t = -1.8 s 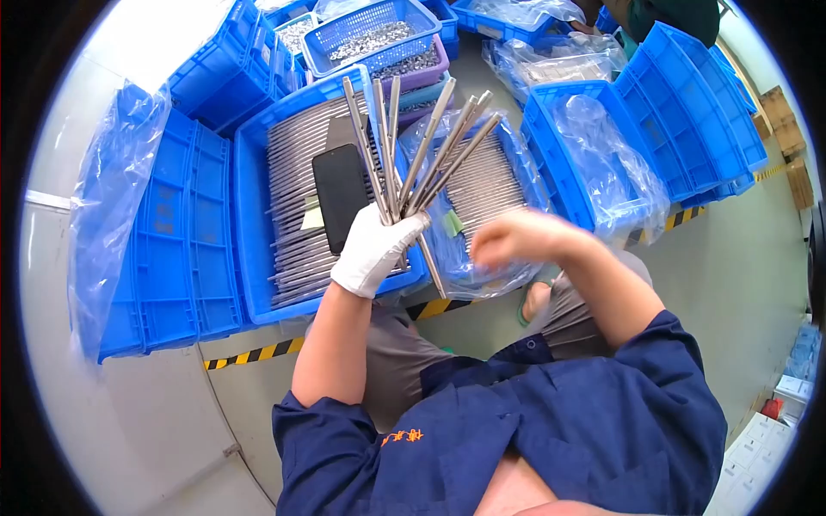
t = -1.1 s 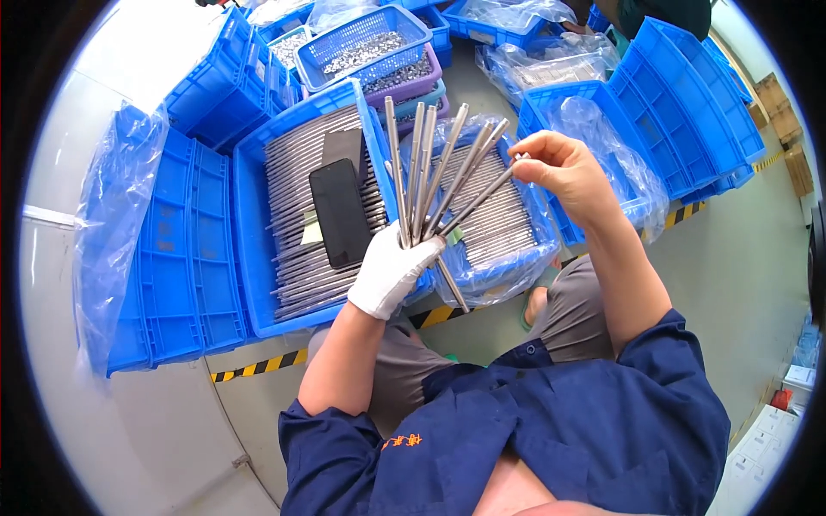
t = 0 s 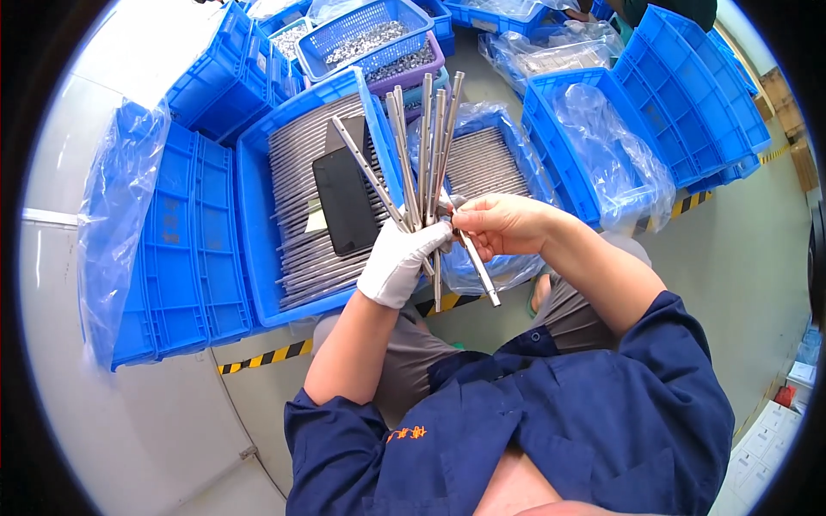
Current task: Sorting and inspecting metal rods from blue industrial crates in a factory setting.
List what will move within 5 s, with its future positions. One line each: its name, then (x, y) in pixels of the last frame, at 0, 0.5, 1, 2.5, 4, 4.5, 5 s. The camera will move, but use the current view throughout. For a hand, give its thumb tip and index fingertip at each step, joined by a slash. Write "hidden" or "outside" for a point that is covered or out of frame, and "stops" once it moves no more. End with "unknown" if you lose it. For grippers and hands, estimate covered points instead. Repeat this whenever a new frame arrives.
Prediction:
bundle of metal rods: (419, 200) (366, 196) (432, 215) (428, 213) (404, 196) (431, 215) (431, 212)
left hand: (448, 224)/(448, 206) (393, 203)/(383, 182) (458, 243)/(459, 223) (458, 231)/(454, 220) (431, 223)/(428, 201) (451, 237)/(451, 225) (460, 234)/(456, 227)
right hand: (455, 216)/(454, 233) (479, 353)/(471, 349) (518, 128)/(504, 128) (458, 223)/(452, 209) (483, 218)/(480, 220) (529, 136)/(517, 131) (492, 158)/(483, 153)

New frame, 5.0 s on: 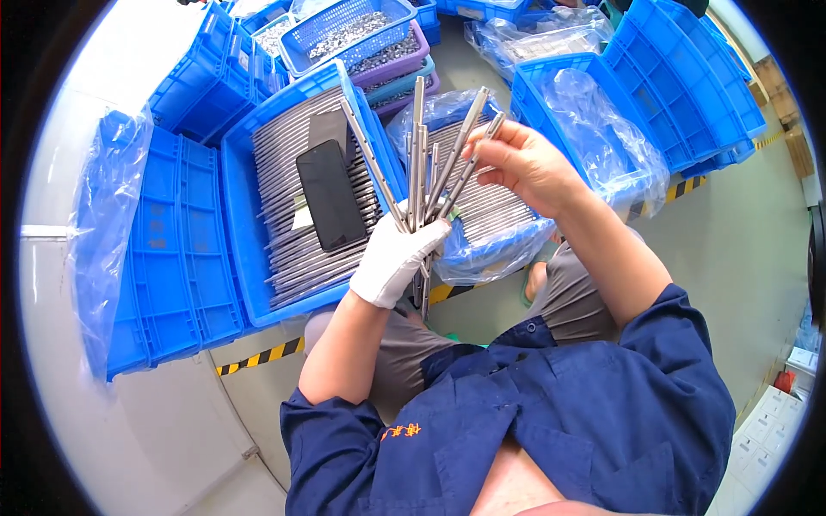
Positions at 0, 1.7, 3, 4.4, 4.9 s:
bundle of metal rods: (418, 204) (418, 220) (399, 217) (433, 238) (433, 233)
left hand: (448, 225)/(445, 218) (445, 246)/(447, 231) (421, 207)/(424, 188) (466, 240)/(463, 225) (466, 236)/(463, 213)
right hand: (479, 145)/(469, 141) (535, 119)/(516, 115) (463, 201)/(456, 213) (461, 198)/(452, 185) (478, 171)/(467, 160)

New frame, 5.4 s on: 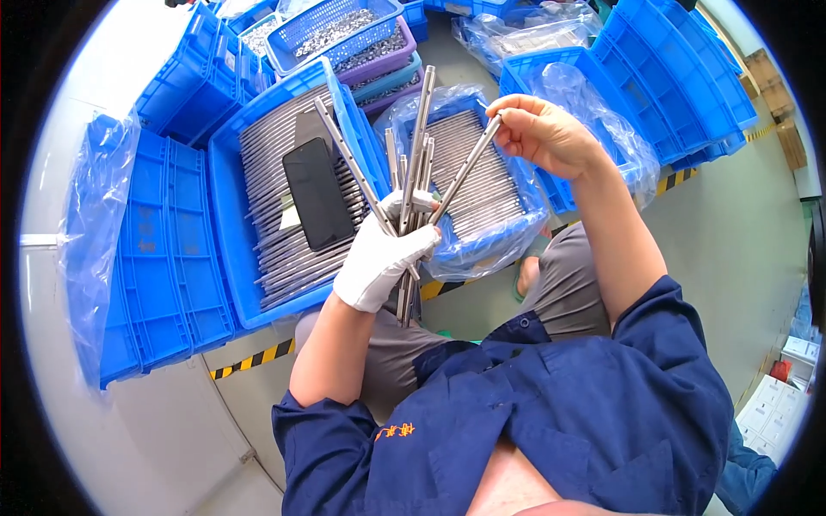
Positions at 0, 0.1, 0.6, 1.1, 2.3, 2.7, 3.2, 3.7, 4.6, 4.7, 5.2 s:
bundle of metal rods: (410, 217) (410, 217) (405, 216) (392, 210) (423, 237) (411, 229) (399, 225) (377, 219) (447, 256) (442, 250) (395, 220)
left hand: (440, 230)/(434, 207) (440, 233)/(435, 209) (433, 217)/(425, 205) (411, 205)/(404, 178) (449, 254)/(457, 234) (438, 236)/(441, 211) (423, 213)/(417, 184) (394, 222)/(387, 188) (475, 264)/(478, 236) (473, 254)/(469, 209) (414, 194)/(421, 184)
right hand: (507, 110)/(490, 112) (506, 110)/(489, 111) (438, 188)/(428, 185) (452, 188)/(447, 202) (494, 159)/(483, 144) (484, 132)/(471, 133) (430, 248)/(431, 259) (489, 237)/(472, 235) (450, 200)/(448, 200) (486, 135)/(474, 139) (427, 205)/(422, 229)

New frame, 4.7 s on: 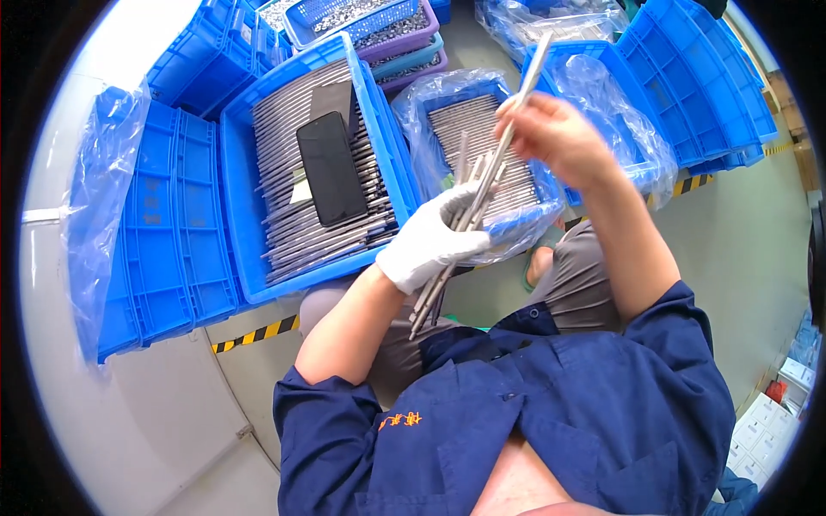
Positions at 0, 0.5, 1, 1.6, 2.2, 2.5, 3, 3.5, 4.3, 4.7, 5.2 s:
bundle of metal rods: (457, 235) (410, 201) (384, 195) (481, 327) (495, 302) (494, 261) hidden (73, 294) hidden hidden hidden
left hand: (489, 241)/(487, 195) (432, 175)/(439, 166) (386, 164)/(393, 157) (505, 332)/(507, 328) (523, 331)/(521, 327) (517, 327)/(516, 296) (64, 231)/(70, 213) (60, 287)/(58, 297) (100, 269)/(106, 278) (106, 272)/(102, 287) (76, 267)/(73, 267)
right hand: (509, 120)/(496, 124) (445, 188)/(438, 212) (515, 273)/(505, 277) (424, 277)/(436, 283) (482, 258)/(474, 261) (483, 190)/(479, 197) (480, 76)/(456, 85) (496, 81)/(479, 79) unknown

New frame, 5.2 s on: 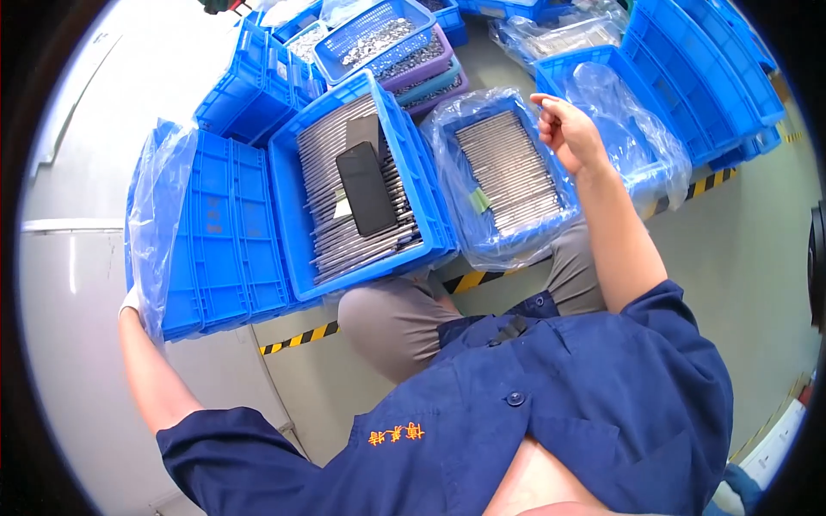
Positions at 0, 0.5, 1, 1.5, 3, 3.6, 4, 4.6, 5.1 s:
bundle of metal rods: hidden hidden (516, 189) (523, 191) (514, 138) (521, 214) (492, 173) (434, 177) (435, 176)
right hand: (546, 102)/(532, 99) (585, 119)/(570, 114) (661, 138)/(647, 124) (640, 133)/(632, 127) (565, 184)/(548, 186) (529, 176)/(526, 179) (474, 165)/(475, 177) (503, 158)/(485, 142) (520, 112)/(503, 98)

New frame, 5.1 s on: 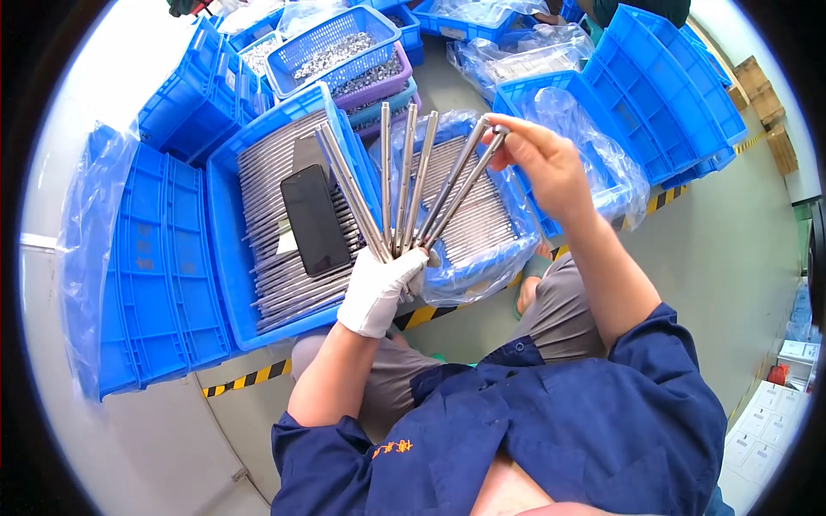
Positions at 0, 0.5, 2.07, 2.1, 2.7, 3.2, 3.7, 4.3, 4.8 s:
bundle of metal rods: (405, 206) (403, 209) (401, 227) (402, 227) (394, 226) (396, 233) (406, 241) (398, 237) (385, 227)
left hand: (422, 252)/(424, 244) (418, 258)/(421, 251) (430, 258)/(433, 249) (431, 258)/(434, 251) (421, 254)/(424, 238) (424, 264)/(423, 237) (431, 262)/(430, 245) (422, 243)/(421, 233) (414, 250)/(408, 221)
right hand: (510, 137)/(490, 121) (502, 181)/(482, 164) (491, 204)/(482, 185) (478, 219)/(469, 200) (433, 285)/(435, 295) (479, 185)/(469, 186) (477, 180)/(469, 174) (443, 225)/(439, 230) (453, 385)/(451, 381)

